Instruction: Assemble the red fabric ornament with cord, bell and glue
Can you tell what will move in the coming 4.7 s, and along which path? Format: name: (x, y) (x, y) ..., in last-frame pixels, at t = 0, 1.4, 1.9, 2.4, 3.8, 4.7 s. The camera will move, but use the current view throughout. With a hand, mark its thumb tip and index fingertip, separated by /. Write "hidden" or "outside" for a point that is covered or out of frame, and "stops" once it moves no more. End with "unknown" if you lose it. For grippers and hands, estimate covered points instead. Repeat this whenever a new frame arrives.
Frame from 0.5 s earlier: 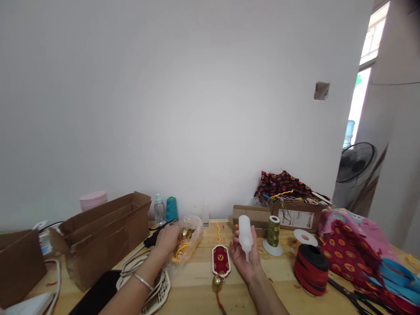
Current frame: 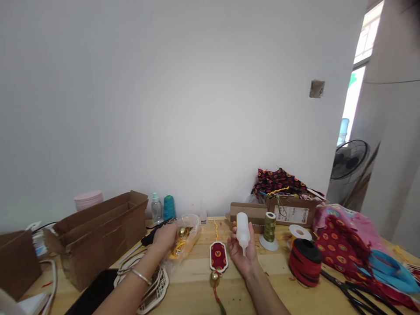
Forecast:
white glue bottle with yellow label: (243, 230) (254, 231) (251, 231) (255, 232) (254, 233) hidden
left hand: (180, 235)/(178, 232) (251, 213)/(251, 210) unknown
right hand: (245, 222)/(236, 222) (259, 225)/(249, 221) (256, 224)/(245, 221) (260, 226)/(252, 223) (259, 230)/(253, 227) unknown

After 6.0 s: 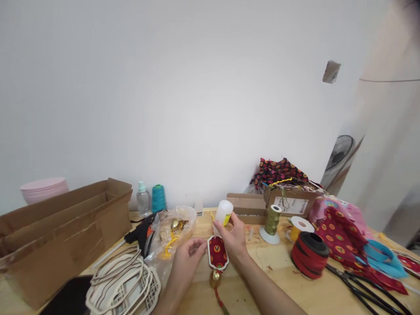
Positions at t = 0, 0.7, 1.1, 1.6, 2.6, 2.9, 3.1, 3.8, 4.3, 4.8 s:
left hand: (208, 244)/(208, 245) (211, 255)/(213, 259) (211, 257)/(215, 261) (211, 257)/(216, 260) (212, 257)/(218, 257) (212, 256)/(218, 251) (212, 257)/(219, 251) (211, 258)/(218, 248) (211, 258)/(218, 249) (211, 257)/(217, 255)

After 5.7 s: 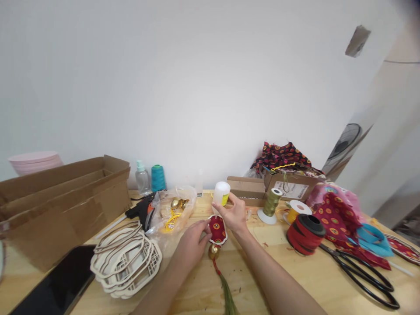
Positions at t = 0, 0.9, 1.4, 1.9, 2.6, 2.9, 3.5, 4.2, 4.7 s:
white glue bottle with yellow label: (221, 195) (222, 195) (222, 195) (230, 195) (242, 194) (242, 194) (243, 194) (245, 194) (247, 193)
left hand: (210, 234)/(216, 232) (211, 233)/(215, 235) (210, 233)/(216, 234) (210, 233)/(214, 236) (214, 216)/(217, 216) (215, 216)/(219, 215) (214, 219)/(217, 212) (214, 222)/(217, 215) (216, 223)/(220, 218)

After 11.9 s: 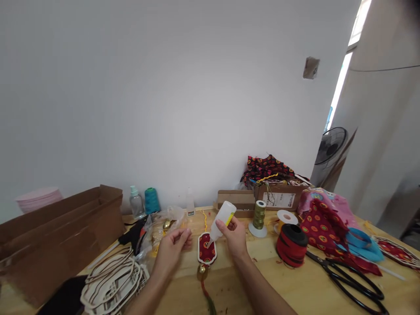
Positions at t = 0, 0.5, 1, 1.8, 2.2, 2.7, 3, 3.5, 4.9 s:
left hand: (192, 228)/(192, 236) (194, 237)/(194, 241) (196, 241)/(199, 239) (196, 239)/(200, 245) (199, 245)/(203, 252) stops

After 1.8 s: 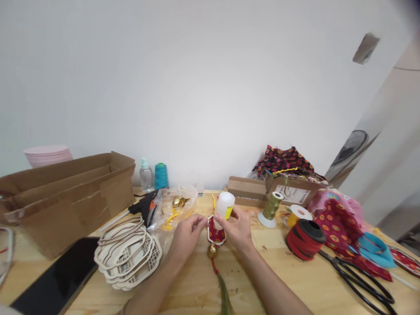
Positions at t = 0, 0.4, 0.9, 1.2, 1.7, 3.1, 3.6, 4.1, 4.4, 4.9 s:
white glue bottle with yellow label: (224, 208) (222, 209) (227, 207) (226, 208) (225, 207) (226, 207) (226, 207) (226, 207) (233, 204) (241, 203)
left hand: (208, 219)/(211, 225) (211, 225)/(213, 232) (212, 225)/(214, 232) (211, 225)/(213, 233) (212, 226)/(213, 233) (212, 225)/(213, 232) (212, 225)/(213, 233) (212, 225)/(214, 233) (212, 225)/(214, 231) (221, 229)/(224, 230)
right hand: (217, 215)/(219, 209) (215, 216)/(218, 213) (218, 214)/(221, 211) (218, 215)/(220, 210) (217, 215)/(219, 210) (218, 214)/(221, 211) (216, 215)/(219, 211) (217, 215)/(220, 211) (225, 208)/(228, 207) (235, 202)/(237, 203)

